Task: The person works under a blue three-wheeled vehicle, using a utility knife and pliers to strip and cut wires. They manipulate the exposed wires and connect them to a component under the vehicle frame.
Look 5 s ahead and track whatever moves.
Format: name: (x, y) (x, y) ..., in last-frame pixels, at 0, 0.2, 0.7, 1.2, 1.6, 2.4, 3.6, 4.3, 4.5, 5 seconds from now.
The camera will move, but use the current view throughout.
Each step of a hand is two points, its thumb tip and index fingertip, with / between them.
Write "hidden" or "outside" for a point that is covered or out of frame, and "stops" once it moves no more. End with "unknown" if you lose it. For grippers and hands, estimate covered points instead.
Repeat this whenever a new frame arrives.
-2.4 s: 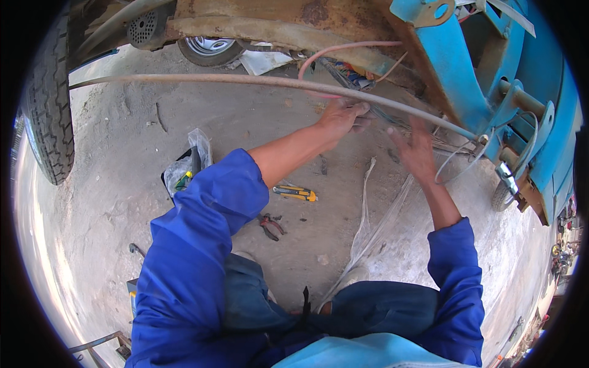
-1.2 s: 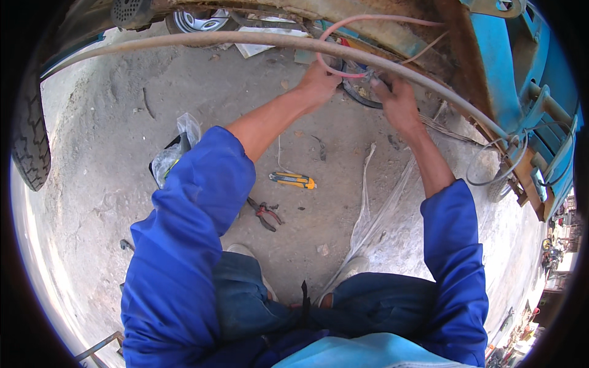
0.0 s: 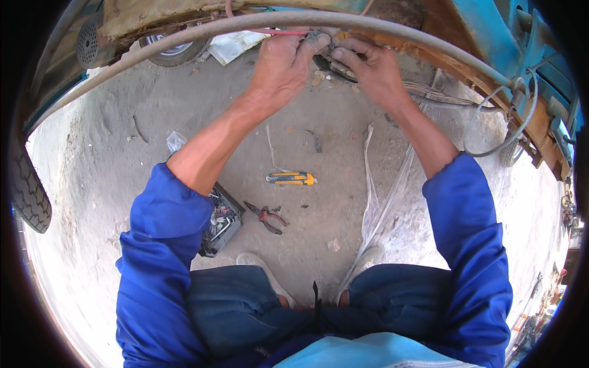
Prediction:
black-taped wire bundle: (333, 70) (329, 68) (329, 63) (335, 66) (336, 66) (339, 67) (329, 56) (323, 51) stops
pink hose with metal fitting: (235, 20) (227, 10) (238, 10) (265, 15) stops
left hand: (323, 38)/(324, 33) (321, 31)/(323, 30) (325, 48)/(319, 44) (317, 50)/(319, 52) (316, 45)/(324, 50) (337, 59)/(336, 57) (302, 37)/(306, 36) (292, 33)/(281, 27) (291, 29)/(283, 24) (300, 44)/(305, 43)
right hand: (336, 54)/(334, 44) (336, 59)/(334, 51) (339, 62)/(334, 64) (338, 68)/(338, 60) (342, 66)/(339, 65) (346, 56)/(344, 62) (337, 67)/(337, 55) (334, 59)/(333, 46) (334, 60)/(336, 45) (342, 61)/(341, 54)

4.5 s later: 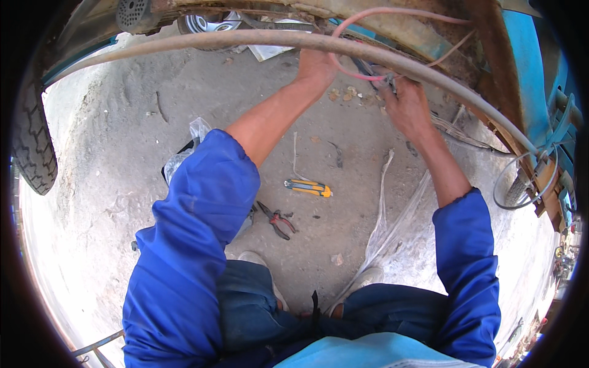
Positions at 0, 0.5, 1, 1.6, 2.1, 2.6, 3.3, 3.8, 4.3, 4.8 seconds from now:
yellow utility knife: (309, 188) (309, 188) (309, 188) (309, 188) (309, 188) (301, 185) (326, 182) (407, 135) (418, 117) (418, 113)
black-taped wire bundle: (370, 73) (372, 73) (377, 100) (379, 97) (384, 89) (386, 91) (382, 86) (378, 86) (378, 86) (388, 93)
left hand: (341, 42)/(333, 36) (348, 59)/(352, 59) (365, 73)/(365, 77) (362, 74)/(354, 73) (368, 73)/(364, 57) (366, 81)/(365, 68) (365, 74)/(368, 59) (361, 72)/(364, 61) (359, 71)/(361, 60) (382, 80)/(377, 61)
right hand: (380, 84)/(383, 69) (385, 85)/(385, 79) (390, 81)/(382, 90) (393, 82)/(390, 74) (382, 134)/(377, 114) (313, 196)/(309, 187) (330, 192)/(333, 188) (415, 152)/(403, 137) (431, 129)/(419, 121) (425, 126)/(423, 130)

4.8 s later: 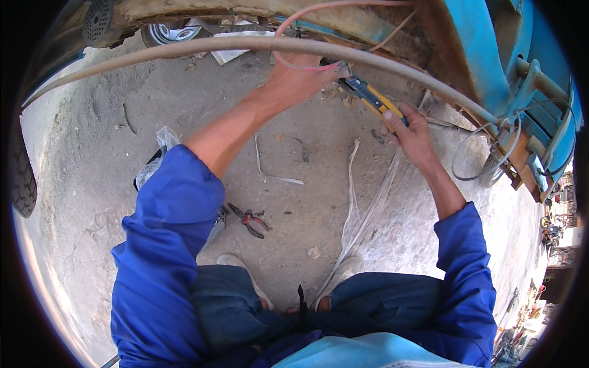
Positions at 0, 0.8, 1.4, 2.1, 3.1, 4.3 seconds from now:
yellow utility knife: (375, 99) (370, 87) (365, 84) (364, 87) (309, 173) (323, 189)
pink hose with metal fitting: (282, 28) (256, 14) (256, 13) (258, 16) stops
right hand: (384, 112)/(383, 116) (381, 109)/(380, 83) (377, 107)/(372, 79) (383, 113)/(376, 83) (316, 182)/(323, 176) (340, 76)/(338, 71)

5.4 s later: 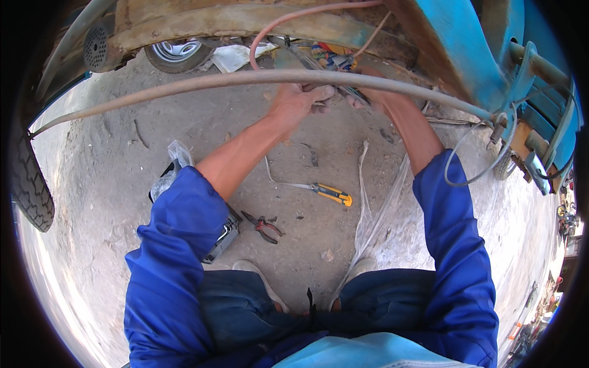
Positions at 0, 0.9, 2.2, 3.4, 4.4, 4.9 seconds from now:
black-taped wire bundle: (345, 91) (336, 86) (340, 90) (341, 93) (337, 89) (333, 86)
left hand: (331, 89)/(331, 88) (308, 86)/(308, 90) (333, 82)/(337, 89) (325, 84)/(314, 68) (325, 79)/(323, 85) (312, 70)/(315, 59)
right hand: (339, 74)/(340, 87) (345, 85)/(346, 85) (345, 88)/(345, 79) (345, 80)/(343, 72) (342, 89)/(343, 87) (343, 86)/(341, 89)

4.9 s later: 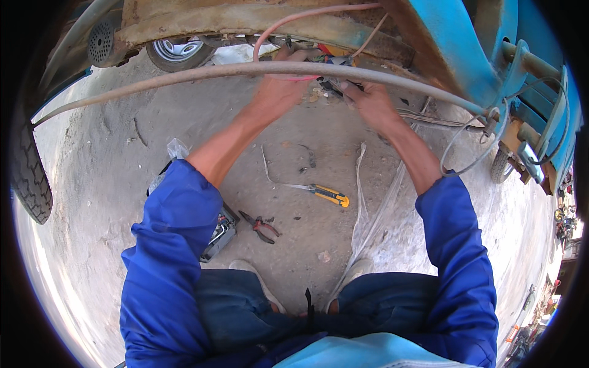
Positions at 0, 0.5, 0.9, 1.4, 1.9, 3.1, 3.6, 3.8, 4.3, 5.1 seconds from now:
black-taped wire bundle: (331, 87) (332, 88) (334, 88) (340, 87) (344, 90) (347, 83) (344, 87) (343, 87) (345, 87) (348, 93)
pink hose with metal fitting: (263, 36) (263, 36) (263, 36) (263, 36) (263, 36) (263, 36) (263, 36) (263, 36) (237, 30) (236, 18)
left hand: (312, 71)/(315, 60) (314, 70)/(320, 66) (318, 72)/(318, 66) (326, 92)/(325, 84) (292, 110)/(316, 93) (307, 116)/(313, 110) (310, 81)/(305, 71) (326, 73)/(322, 61) (329, 61)/(318, 59) (315, 69)/(310, 61)
right hand: (341, 87)/(340, 90) (345, 88)/(342, 84) (349, 84)/(345, 81) (348, 86)/(344, 88) (341, 86)/(337, 93) (349, 75)/(346, 77) (349, 79)/(348, 73) (348, 79)/(347, 73) (359, 72)/(354, 70) (369, 87)/(370, 80)

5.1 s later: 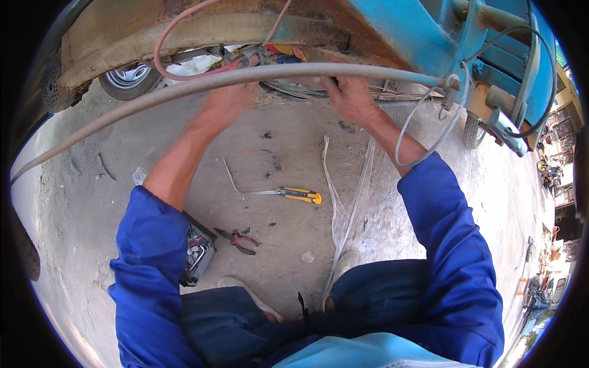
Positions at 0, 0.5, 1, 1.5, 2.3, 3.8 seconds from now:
black-taped wire bundle: (296, 89) (303, 92) (279, 83) (280, 84) (282, 88) (282, 90)
pink hose with metal fitting: (162, 39) (163, 39) (179, 48) stops
left hand: (258, 71)/(253, 64) (258, 75)/(255, 67) (249, 70)/(253, 75) (262, 70)/(267, 83) (262, 75)/(251, 67) (271, 81)/(268, 70)
right hand: (317, 79)/(318, 72) (345, 87)/(347, 78) (284, 72)/(287, 63) (284, 67)/(287, 65) (286, 68)/(282, 63) (285, 74)/(283, 68)

